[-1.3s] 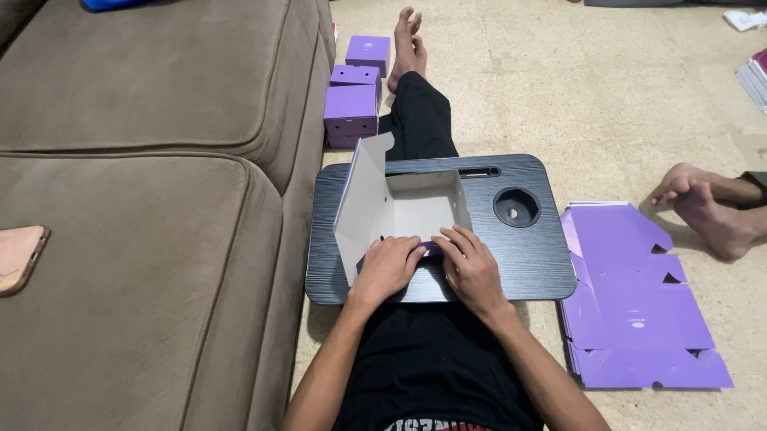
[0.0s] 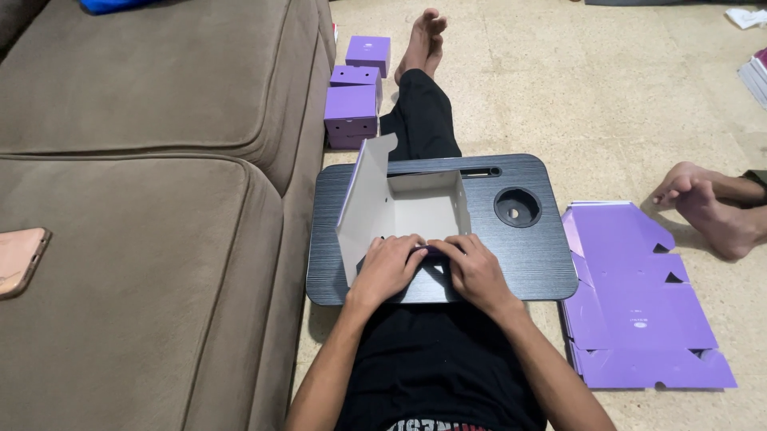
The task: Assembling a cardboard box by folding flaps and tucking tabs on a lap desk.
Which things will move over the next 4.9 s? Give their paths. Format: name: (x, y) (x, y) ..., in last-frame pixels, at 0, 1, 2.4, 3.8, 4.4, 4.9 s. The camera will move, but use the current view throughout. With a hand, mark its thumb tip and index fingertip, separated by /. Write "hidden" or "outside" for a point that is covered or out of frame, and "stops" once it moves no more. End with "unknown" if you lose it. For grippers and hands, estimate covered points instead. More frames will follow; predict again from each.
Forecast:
left hand: (424, 249)/(424, 250) (387, 265)/(410, 256) (404, 245)/(387, 230) (385, 228)/(375, 211) (389, 227)/(374, 184) (390, 228)/(367, 185)
right hand: (454, 253)/(433, 244) (460, 245)/(437, 235) (455, 252)/(428, 237) (460, 234)/(451, 221) (469, 219)/(468, 207) (467, 218)/(471, 200)

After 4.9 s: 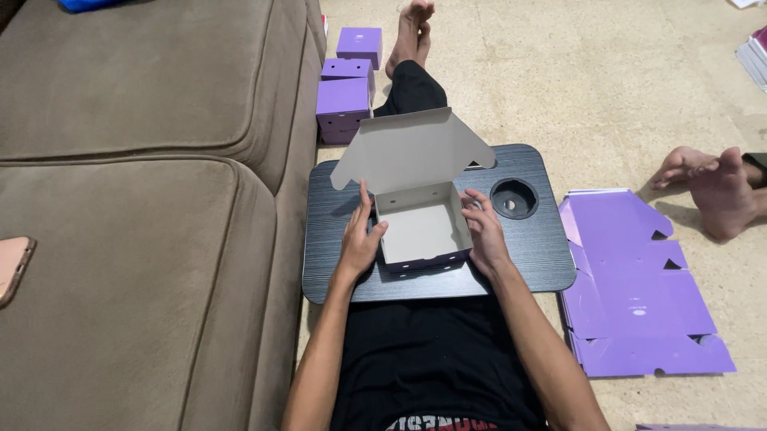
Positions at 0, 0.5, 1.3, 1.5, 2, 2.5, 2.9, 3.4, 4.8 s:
left hand: (387, 224)/(362, 181) (392, 225)/(338, 185) (391, 225)/(337, 184) (367, 214)/(337, 187) (380, 222)/(367, 206) (379, 228)/(355, 197) (374, 230)/(371, 210) (373, 243)/(373, 215) (403, 254)/(396, 235)
right hand: (465, 212)/(468, 193) (490, 187)/(543, 173) (497, 178)/(499, 160) (500, 186)/(497, 165) (468, 212)/(482, 172) (458, 214)/(476, 165) (463, 218)/(471, 174) (470, 229)/(460, 201) (479, 241)/(470, 229)

